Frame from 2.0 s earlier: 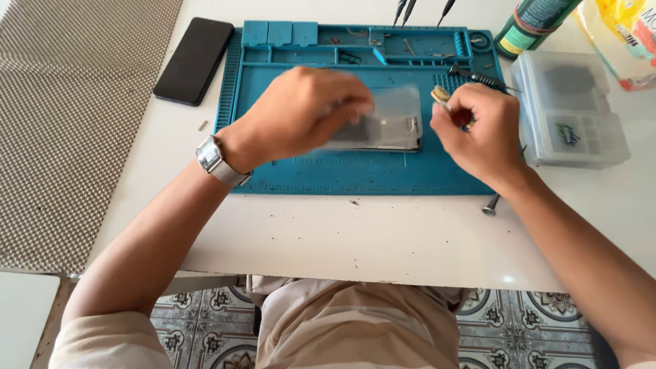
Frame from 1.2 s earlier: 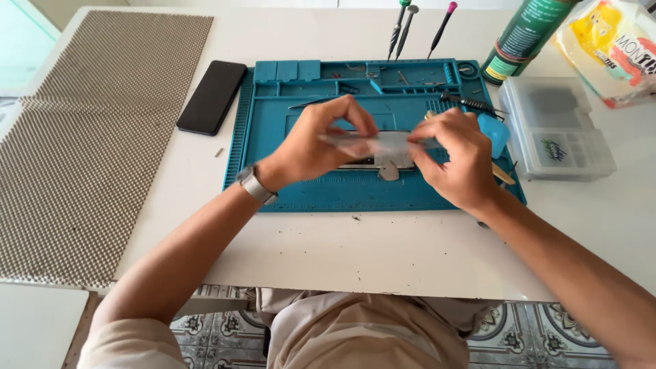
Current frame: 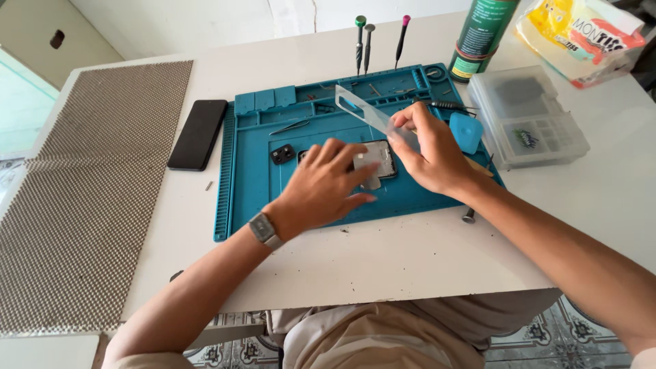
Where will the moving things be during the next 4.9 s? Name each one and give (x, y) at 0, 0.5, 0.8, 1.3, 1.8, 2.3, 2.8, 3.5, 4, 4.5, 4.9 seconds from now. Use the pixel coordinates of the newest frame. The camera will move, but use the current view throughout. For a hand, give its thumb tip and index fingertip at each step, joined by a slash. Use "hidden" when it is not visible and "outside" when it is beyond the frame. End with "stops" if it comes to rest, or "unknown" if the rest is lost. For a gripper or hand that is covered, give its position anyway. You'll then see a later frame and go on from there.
transparent phone back cover: (376, 119) (380, 122) (364, 140) (343, 167) (343, 168) (342, 168) (343, 168) (343, 168) (345, 132) (352, 117) (367, 104)
opened phone body: (359, 162) (354, 165) (344, 169) (344, 169) (344, 169) (344, 169) (344, 169) (344, 169) (347, 144) (353, 147) (351, 154)
metal pry pick: (372, 183) (360, 206) stops
left hand: (372, 197)/(371, 170) (354, 189)/(346, 182) (306, 208)/(300, 138) (309, 201)/(307, 151) (304, 201)/(302, 154) (306, 201)/(303, 157) (304, 204)/(302, 156) (304, 200)/(303, 150) (307, 146)/(306, 138) (309, 131)/(305, 134) (312, 142)/(306, 144)
right hand: (392, 139)/(401, 124) (386, 144)/(400, 130) (374, 163)/(383, 138) (355, 197)/(350, 157) (362, 191)/(361, 161) (365, 191)/(365, 150) (368, 192)/(365, 147) (373, 189)/(366, 157) (387, 135)/(386, 132) (390, 127)/(392, 124) (390, 128)/(397, 120)

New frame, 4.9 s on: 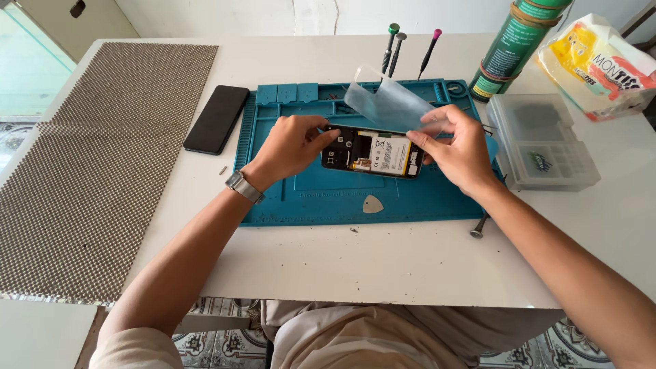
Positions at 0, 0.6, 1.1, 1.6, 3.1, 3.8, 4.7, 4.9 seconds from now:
transparent phone back cover: (395, 105) (420, 100) (409, 103) (387, 126) (368, 159) stops
left hand: (335, 134)/(328, 137) (333, 142)/(333, 131) (366, 171)/(351, 131) (382, 182)/(377, 151) (335, 187)/(326, 147) (331, 191)/(325, 147) (347, 185)/(359, 159) (349, 182)/(360, 157)
right hand: (415, 131)/(422, 124) (446, 108)/(452, 109) (437, 115)/(447, 125) (421, 137)/(428, 139) (418, 168)/(391, 158) (402, 182)/(385, 161) (400, 181)/(383, 172) (397, 185)/(385, 177)

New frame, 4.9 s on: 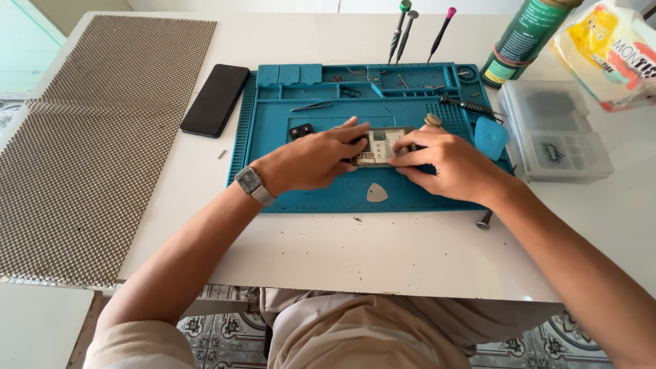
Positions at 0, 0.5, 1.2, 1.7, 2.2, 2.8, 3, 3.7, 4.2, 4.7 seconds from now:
transparent phone back cover: (373, 148) (376, 146) (378, 146) (377, 148) (380, 145) (381, 143) (383, 146) (400, 156) (396, 124) (418, 139)
opened phone body: (373, 150) (373, 150) (378, 148) (377, 150) (380, 147) (381, 148) (382, 150) (402, 158) (397, 126) (420, 141)
left hand: (353, 171)/(365, 144) (366, 166)/(365, 147) (371, 169)/(380, 144) (367, 157)/(376, 145) (371, 174)/(385, 129) (363, 164)/(391, 125) (359, 161)/(400, 135) (372, 157)/(417, 167) (370, 126)/(415, 128) (394, 177)/(450, 138)
right hand: (404, 175)/(392, 166) (408, 165)/(406, 125) (410, 170)/(410, 146) (409, 172)/(413, 148) (410, 167)/(414, 142) (428, 143)/(417, 132) (428, 149)/(418, 139) (425, 172)/(449, 136) (440, 144)/(438, 99) (466, 99)/(455, 125)

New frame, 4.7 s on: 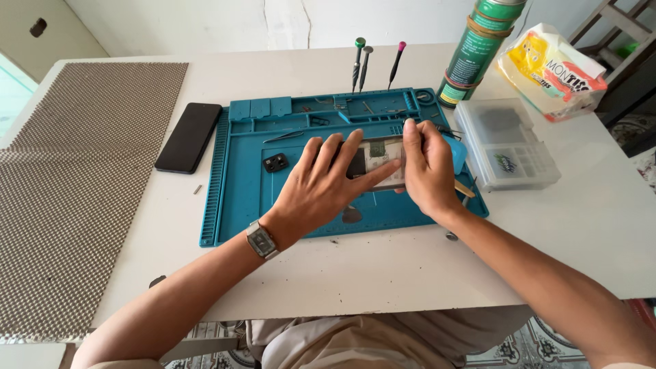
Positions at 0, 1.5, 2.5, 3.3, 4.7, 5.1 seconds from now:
transparent phone back cover: (373, 163) (382, 148) (361, 161) (352, 163) (358, 134) (357, 137)
opened phone body: (373, 165) (382, 149) (361, 162) (352, 164) (343, 176) (343, 176)
square camera lens cover: (275, 162) (275, 162) (275, 162) (275, 162) (320, 131) (323, 136)
left hand: (357, 200)/(399, 161) (327, 159)/(327, 174) (322, 147)/(307, 170) (280, 162)/(264, 141) (298, 128)/(311, 125) (302, 133)/(317, 124)
right hand: (410, 126)/(405, 149) (439, 114)/(430, 137) (411, 125)/(406, 148) (368, 192)/(374, 145) (358, 174)/(378, 118) (358, 178)/(377, 120)

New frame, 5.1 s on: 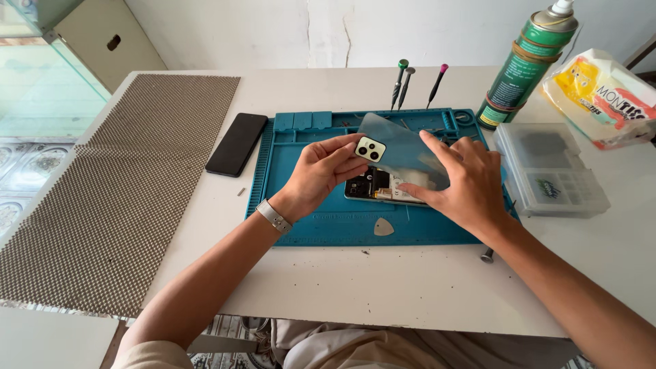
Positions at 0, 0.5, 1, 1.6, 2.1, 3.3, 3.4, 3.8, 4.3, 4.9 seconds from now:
transparent phone back cover: (404, 152) (401, 152) (399, 164) (396, 165) (395, 165) (400, 167) (398, 170) (395, 174) (401, 178) (406, 171)
square camera lens cover: (370, 149) (367, 150) (355, 161) (360, 167) (361, 165) (366, 168) (366, 173) (362, 174) (379, 184) (379, 178)
left hand: (350, 145)/(365, 137) (363, 156)/(366, 154) (362, 164)/(362, 163) (365, 163)/(367, 175) (361, 161)/(366, 162) (354, 154)/(367, 163) (357, 161)/(368, 166) (352, 169)/(353, 152) (364, 181)/(373, 150) (364, 171)/(372, 166)
right hand: (402, 191)/(424, 136) (401, 188)/(424, 134) (403, 197)/(418, 141) (397, 196)/(425, 141) (397, 196)/(425, 144) (404, 202)/(425, 152) (407, 205)/(424, 153) (405, 204)/(414, 154) (390, 205)/(385, 175) (394, 199)/(390, 172)

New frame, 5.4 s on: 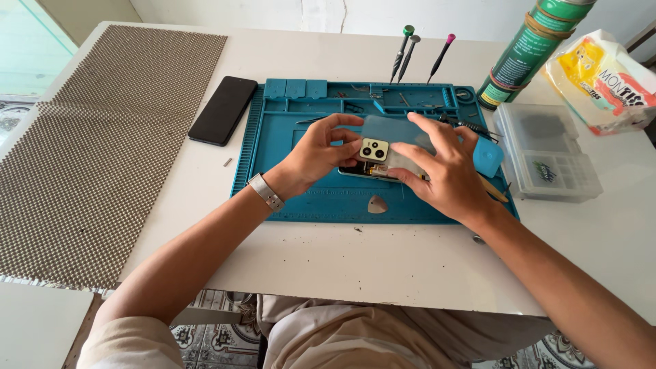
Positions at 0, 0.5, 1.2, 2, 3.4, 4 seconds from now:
transparent phone back cover: (402, 145) (397, 154) (399, 153) (392, 143) (384, 158) (385, 161)
square camera lens cover: (373, 150) (374, 158) (374, 156) (359, 147) (354, 162) (355, 164)
left hand: (358, 144)/(364, 125) (356, 152)/(361, 131) (360, 149)/(364, 137) (345, 142)/(354, 141) (340, 161)/(345, 131) (349, 177)/(355, 146)
right hand: (391, 175)/(393, 149) (396, 166)/(396, 159) (397, 166)/(392, 161) (385, 174)/(383, 144) (386, 184)/(374, 160) (390, 179)/(385, 162)

